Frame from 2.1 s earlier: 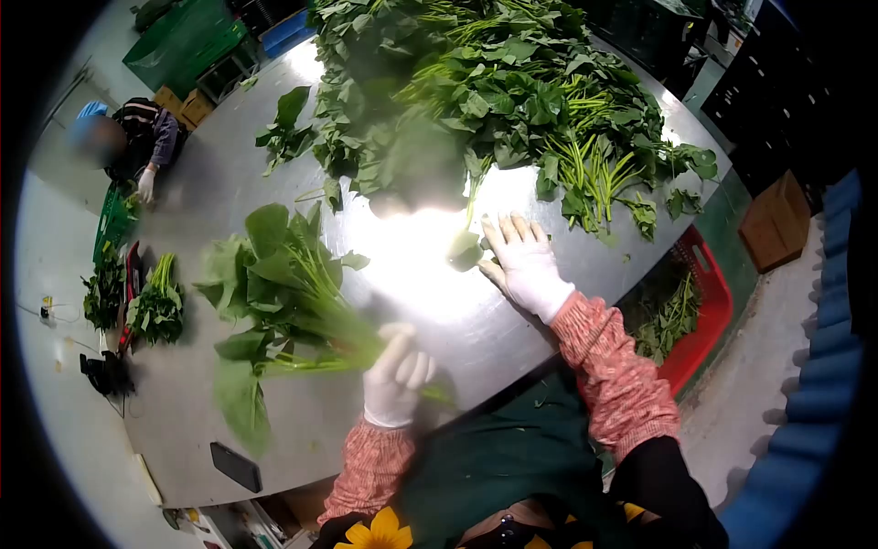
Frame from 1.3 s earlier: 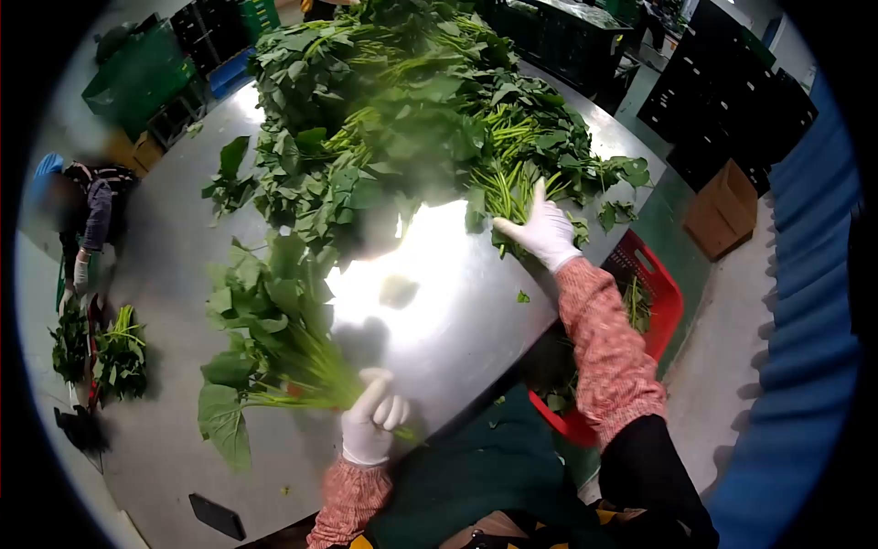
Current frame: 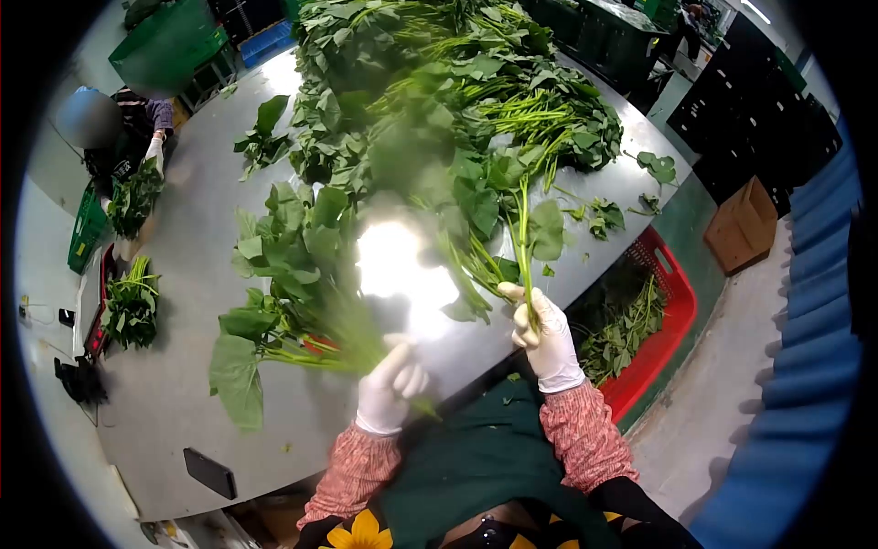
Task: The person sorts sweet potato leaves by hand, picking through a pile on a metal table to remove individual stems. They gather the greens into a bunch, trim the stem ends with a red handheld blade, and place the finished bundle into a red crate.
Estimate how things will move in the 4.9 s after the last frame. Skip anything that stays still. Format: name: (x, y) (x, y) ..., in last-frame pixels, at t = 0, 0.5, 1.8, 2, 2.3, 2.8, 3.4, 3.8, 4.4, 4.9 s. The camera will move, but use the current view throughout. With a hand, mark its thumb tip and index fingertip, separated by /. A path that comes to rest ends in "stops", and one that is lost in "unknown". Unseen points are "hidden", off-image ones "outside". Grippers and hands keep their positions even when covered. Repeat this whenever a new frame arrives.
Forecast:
bunch of sweet potato leaves: (302, 309) (309, 318) (302, 315) (303, 321) (325, 301) (282, 309) (297, 308) (304, 312) (300, 317) (307, 318)
leafy sweet potato stem: (524, 220) (377, 303) (356, 324) hidden hidden hidden hidden hidden hidden hidden
leafy sweet potato stem: hidden hidden hidden hidden hidden hidden (484, 246) (460, 224) (382, 285) (371, 312)
right hand: (537, 293)/(510, 291) (449, 377)/(438, 354) (459, 460)/(434, 378) (457, 394)/(443, 374) (440, 407)/(424, 403) (468, 299)/(476, 277) (473, 303)/(457, 303) (475, 323)/(477, 292) (431, 373)/(430, 364) (539, 294)/(500, 282)

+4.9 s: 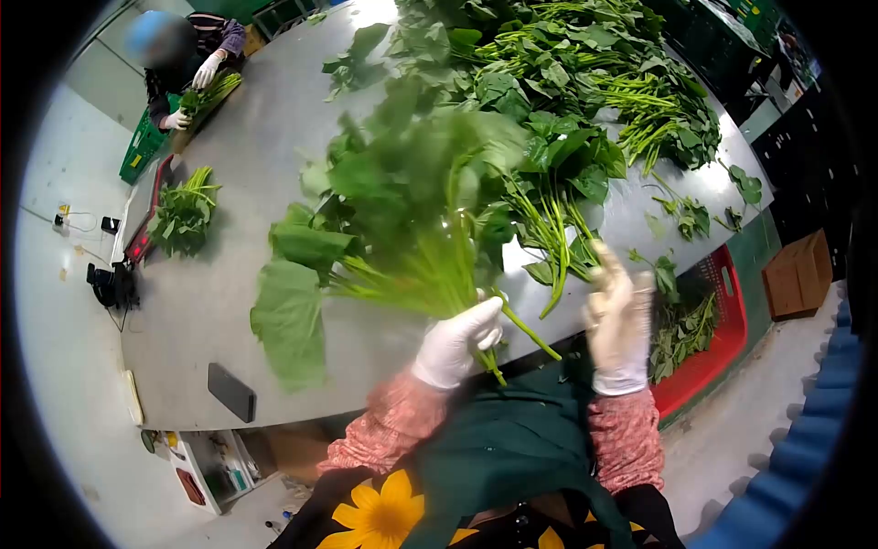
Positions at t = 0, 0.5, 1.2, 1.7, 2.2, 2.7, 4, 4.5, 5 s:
bunch of sweet potato leaves: (391, 247) (381, 238) (401, 241) (403, 240) (435, 238) (437, 224) (389, 231) (398, 236) (389, 231)
curved leafy sweet potato stem: (560, 244) (560, 244) (533, 228) (546, 245) (559, 242) (591, 265) (552, 183) (483, 195) hidden
single leaf with thin stalk: (661, 272) (690, 282) (664, 280) stops
left hand: (490, 297)/(501, 297) (468, 291)/(473, 287) (496, 327)/(505, 345) (504, 334)/(510, 328) (526, 342)/(535, 360) (522, 337)/(527, 321) (481, 293)/(494, 293) (496, 312)/(505, 310) (471, 302)/(482, 308)
right hand: (643, 275)/(604, 254) (674, 274)/(659, 251) (521, 301)/(518, 276) (532, 302)/(514, 307) (583, 272)/(565, 265) (577, 317)/(605, 277) (549, 307)/(558, 296) (505, 342)/(513, 327) (572, 234)/(578, 236)

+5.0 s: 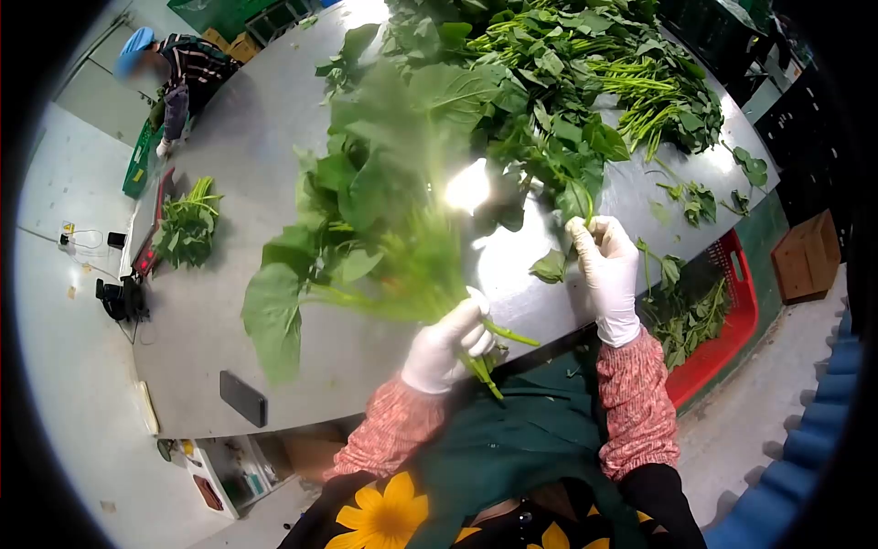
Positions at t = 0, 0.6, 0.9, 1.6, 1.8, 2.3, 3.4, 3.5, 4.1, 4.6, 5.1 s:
bunch of sweet potato leaves: (384, 233) (404, 229) (393, 231) (369, 229) (367, 233) (388, 230) (447, 225) (444, 225) (437, 212) (440, 220) (436, 235)
left hand: (470, 301)/(482, 306) (453, 292)/(490, 302) (448, 282)/(466, 329) (437, 313)/(455, 322) (455, 325)/(475, 312) (460, 334)/(461, 315) (504, 332)/(515, 338) (504, 330)/(514, 337) (477, 326)/(499, 350) (489, 349)/(505, 360) (476, 349)/(494, 359)
right hand: (572, 226)/(580, 228) (510, 271)/(509, 260) (504, 312)/(505, 304) (498, 381)/(496, 336) (514, 370)/(502, 344) (509, 379)/(500, 363) (555, 200)/(552, 187) (553, 202)/(550, 189) (635, 174)/(642, 174) (612, 236)/(601, 167) (612, 263)/(629, 202)

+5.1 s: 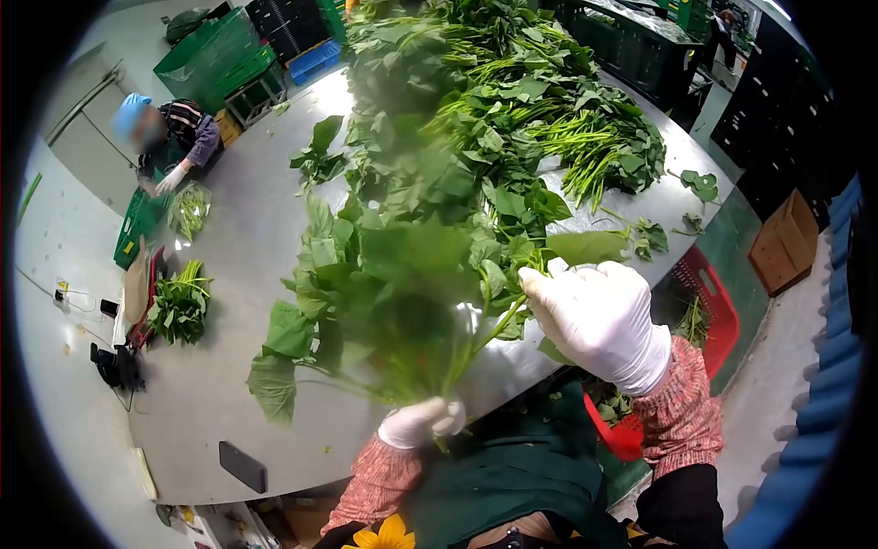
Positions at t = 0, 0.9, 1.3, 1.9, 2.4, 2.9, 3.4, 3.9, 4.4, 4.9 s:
bunch of sweet potato leaves: (391, 316) (328, 317) (345, 312) (345, 315) (363, 311) (363, 303) (368, 297) (386, 306) (389, 307) (354, 311)
leafy sweet potato stem: hidden (541, 242) (556, 238) (550, 235) (493, 241) (414, 283) (427, 284) (446, 299) (444, 289) hidden
left hand: (438, 403)/(456, 410) (408, 378)/(405, 393) (414, 375)/(411, 390) (412, 370)/(409, 386) (439, 344)/(441, 351) (439, 338)/(441, 328) (440, 329)/(446, 333) (446, 353)/(457, 355) (459, 354)/(463, 353) (422, 339)/(433, 336)
right hand: (528, 319)/(532, 270) (586, 271)/(591, 256) (578, 269)/(585, 255) (580, 269)/(580, 274) (527, 315)/(528, 303) (460, 390)/(438, 381) (549, 376)/(549, 376) (473, 375)/(480, 358) (466, 371)/(472, 367) (492, 364)/(512, 311)

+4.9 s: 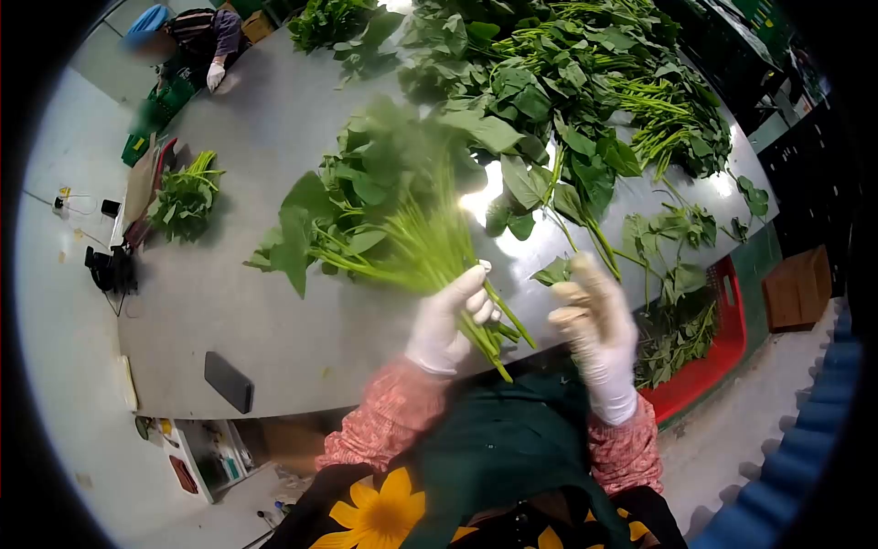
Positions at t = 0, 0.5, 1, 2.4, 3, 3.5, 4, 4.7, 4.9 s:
bunch of sweet potato leaves: (398, 220) (416, 220) (406, 208) (475, 201) (473, 207) (493, 204) (514, 210) (528, 225) (537, 219)
left hand: (476, 268)/(488, 267) (491, 313)/(512, 290) (504, 323)/(518, 308) (519, 344)/(516, 345) (506, 360)/(507, 365) (516, 312)/(530, 298) (535, 316)/(545, 298) (547, 345)/(553, 311) (541, 331)/(550, 303)
right hand: (561, 317)/(588, 259) (514, 339)/(508, 323) (554, 308)/(556, 277) (636, 175)/(663, 133) (664, 195)/(681, 175) (721, 257)/(734, 252) (729, 255)/(740, 254) (724, 258)/(734, 256) (749, 255)/(756, 256)

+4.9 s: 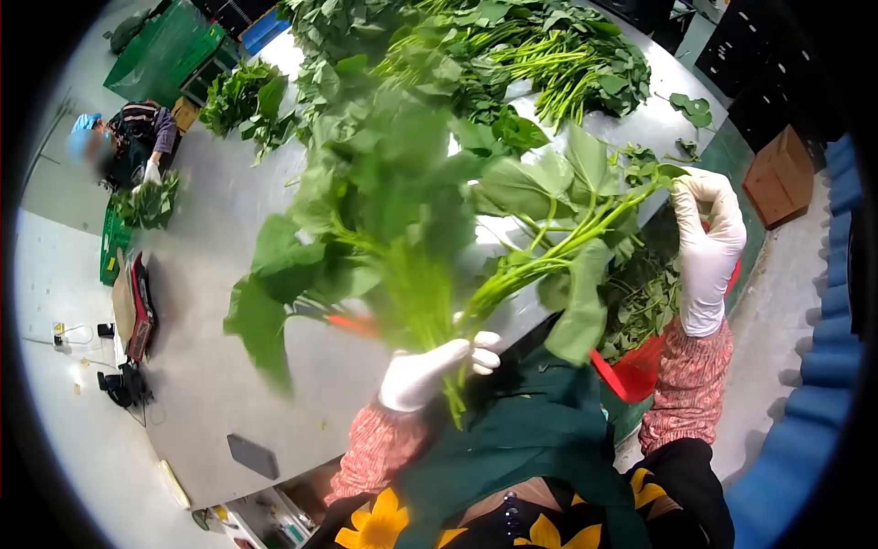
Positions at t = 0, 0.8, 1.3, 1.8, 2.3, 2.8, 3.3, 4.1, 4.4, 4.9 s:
bunch of sweet potato leaves: (412, 247) (314, 258) (304, 282) (287, 281) (291, 276) (250, 275) (295, 256) (344, 263) (345, 270) (316, 267)
sweet potato stem with broad leaves: (497, 199) (497, 199) (497, 199) (497, 199) (494, 191) (511, 188) (676, 169) (493, 173) (413, 253) (378, 260)
left hand: (462, 345)/(472, 313) (412, 361)/(422, 345) (363, 406)/(367, 409) (345, 409)/(354, 415) (332, 400)/(349, 410) (310, 391)/(318, 395) (340, 373)/(343, 380) (445, 300)/(453, 298) (439, 312)/(447, 315) (394, 312)/(407, 303)
right hand: (675, 187)/(685, 184) (695, 219)/(705, 207) (621, 229)/(622, 219) (579, 237)/(582, 223) (554, 236)/(556, 220) (556, 241)/(557, 232) (662, 253)/(645, 249) (519, 258)/(505, 286) (458, 328)/(459, 325) (447, 338)/(441, 302)

